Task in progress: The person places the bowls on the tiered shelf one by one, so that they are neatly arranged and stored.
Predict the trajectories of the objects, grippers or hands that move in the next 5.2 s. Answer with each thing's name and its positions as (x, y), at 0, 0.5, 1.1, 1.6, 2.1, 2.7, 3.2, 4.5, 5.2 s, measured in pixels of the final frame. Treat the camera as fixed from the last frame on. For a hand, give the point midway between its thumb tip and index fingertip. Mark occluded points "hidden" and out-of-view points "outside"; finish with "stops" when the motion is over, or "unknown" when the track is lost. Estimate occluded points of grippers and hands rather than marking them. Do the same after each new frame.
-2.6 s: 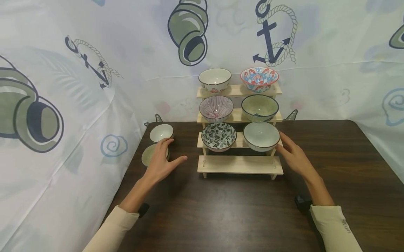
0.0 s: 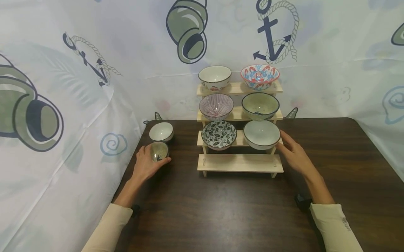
olive green bowl with blue fish motif: (156, 153) (156, 152) (155, 149) (156, 148) (160, 147) (162, 148) (168, 150) (180, 161) (189, 167)
left hand: (155, 150) (155, 151) (154, 148) (154, 147) (157, 146) (158, 146) (165, 149) (178, 160) (187, 166)

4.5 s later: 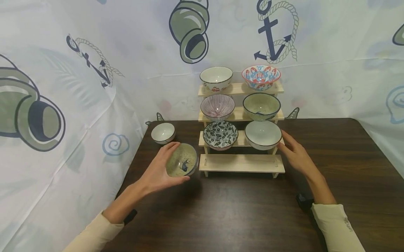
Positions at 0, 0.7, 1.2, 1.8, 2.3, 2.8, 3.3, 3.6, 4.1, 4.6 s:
olive green bowl with blue fish motif: (181, 160) (190, 167) (196, 170) (205, 172) (212, 174) (218, 175) (225, 175) (229, 175) (237, 174) (242, 174)
left hand: (180, 160) (189, 166) (195, 170) (204, 173) unknown

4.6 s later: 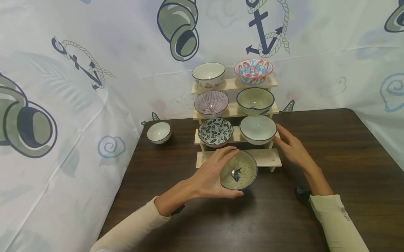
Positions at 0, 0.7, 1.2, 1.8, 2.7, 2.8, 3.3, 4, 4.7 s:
olive green bowl with blue fish motif: (238, 170) (245, 170) (250, 168) (255, 166) (258, 163) (259, 163) (260, 161) (262, 159) (262, 157)
left hand: (236, 171) (243, 170) (247, 168) (252, 166) (256, 164) (256, 163) (257, 161) (260, 159) (260, 159)

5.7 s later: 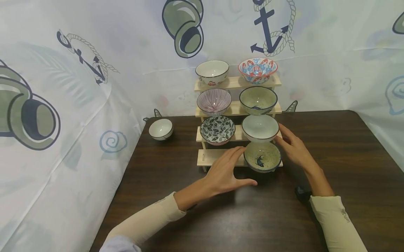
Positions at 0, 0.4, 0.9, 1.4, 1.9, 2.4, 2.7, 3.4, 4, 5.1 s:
left hand: (245, 165) (241, 167) (231, 165) (224, 164) (216, 162) (206, 158) (199, 154) (186, 146) (177, 140) (170, 134)

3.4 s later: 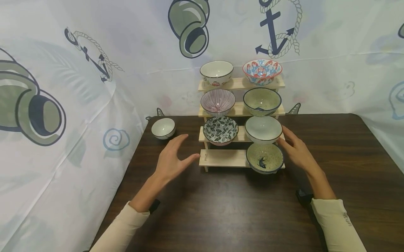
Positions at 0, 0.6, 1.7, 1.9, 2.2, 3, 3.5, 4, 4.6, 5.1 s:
left hand: (188, 145) (180, 139) (173, 134) (171, 133) (169, 132) (164, 127) stops

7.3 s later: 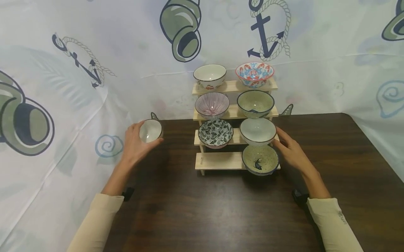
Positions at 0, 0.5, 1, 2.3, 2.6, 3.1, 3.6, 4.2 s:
white bowl with dark rim: (150, 132) (153, 134) (156, 138) (165, 147) (169, 149) (177, 155) (185, 161) (193, 164)
left hand: (149, 130) (152, 133) (156, 137) (167, 147) (171, 150) (179, 157) (186, 163) (195, 169)

